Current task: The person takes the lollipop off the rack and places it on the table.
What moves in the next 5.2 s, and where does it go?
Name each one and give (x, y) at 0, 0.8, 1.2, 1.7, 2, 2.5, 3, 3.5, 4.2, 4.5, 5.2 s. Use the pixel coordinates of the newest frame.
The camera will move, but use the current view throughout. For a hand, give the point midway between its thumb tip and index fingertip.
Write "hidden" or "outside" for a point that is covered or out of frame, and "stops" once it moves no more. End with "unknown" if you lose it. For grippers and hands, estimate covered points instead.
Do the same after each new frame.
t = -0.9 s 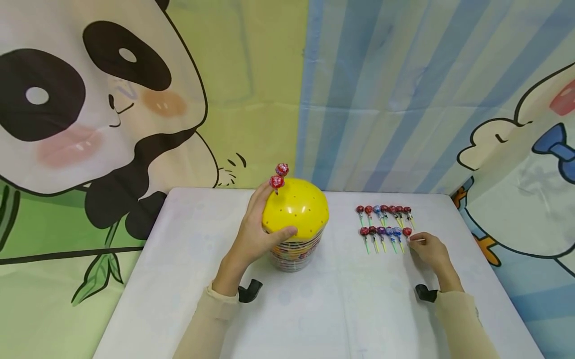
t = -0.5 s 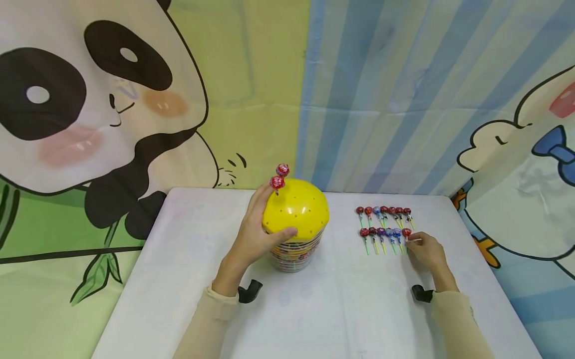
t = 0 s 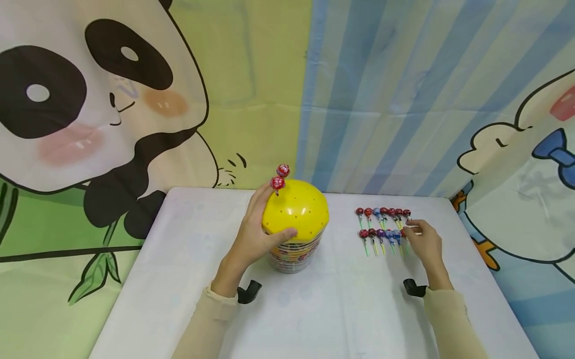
red-pink wrapped lollipop: (278, 185) (278, 185) (277, 185) (283, 183) (299, 175) (359, 187) (407, 215) (419, 232) (415, 236) stops
right hand: (404, 225) (294, 193) (273, 194) (275, 188) (296, 186) (357, 197) (406, 221) (419, 239) (417, 243) (418, 243) (349, 194)

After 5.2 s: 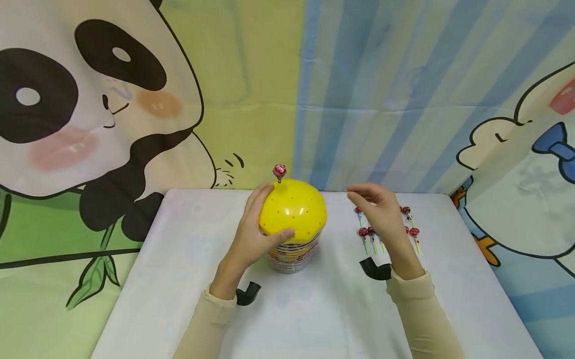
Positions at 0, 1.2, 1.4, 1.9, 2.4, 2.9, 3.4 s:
dark pink wrapped lollipop: (279, 174) (276, 171) (282, 165) (343, 184) (409, 208) (428, 233) (423, 236)
right hand: (347, 193) (273, 178) (278, 176) (341, 192) (408, 214) (430, 241) (427, 244)

